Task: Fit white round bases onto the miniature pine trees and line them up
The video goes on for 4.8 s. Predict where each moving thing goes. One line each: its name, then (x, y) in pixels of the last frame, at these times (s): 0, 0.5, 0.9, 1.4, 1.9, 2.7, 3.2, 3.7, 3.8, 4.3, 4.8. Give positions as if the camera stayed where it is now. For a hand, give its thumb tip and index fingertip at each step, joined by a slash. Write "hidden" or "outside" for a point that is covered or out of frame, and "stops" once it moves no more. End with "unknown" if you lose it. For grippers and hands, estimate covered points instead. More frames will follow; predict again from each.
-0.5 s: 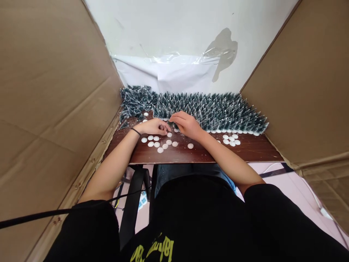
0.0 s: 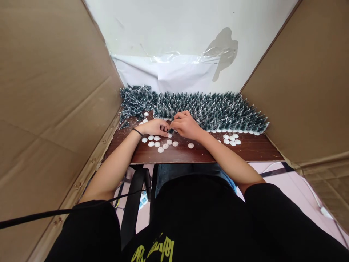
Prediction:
white round base: (170, 135) (170, 135) (169, 134) (168, 130) (168, 130) (169, 122) stops
miniature frosted pine tree: (170, 129) (170, 129) (169, 129) (168, 124) (168, 124) (169, 117) (169, 117) (169, 117) (169, 117) hidden hidden
miniature frosted pine tree: hidden hidden hidden hidden hidden hidden hidden hidden (143, 114) (155, 110) (168, 121)
left hand: (169, 136)/(166, 134) (169, 136)/(164, 133) (169, 137)/(165, 132) (169, 127)/(163, 124) (169, 131)/(164, 127) (165, 125)/(162, 128) (164, 124)/(164, 127) (146, 118)/(146, 115) (145, 120)/(146, 115) (157, 112)/(153, 110) (166, 119)/(163, 119)
right hand: (173, 125)/(169, 129) (171, 128)/(166, 132) (171, 127)/(166, 131) (172, 121)/(167, 122) (177, 117)/(170, 119) (177, 117)/(171, 119) (175, 118)/(172, 119) (177, 115)/(173, 115) (177, 115)/(173, 115) (172, 120)/(168, 115) (170, 122)/(167, 120)

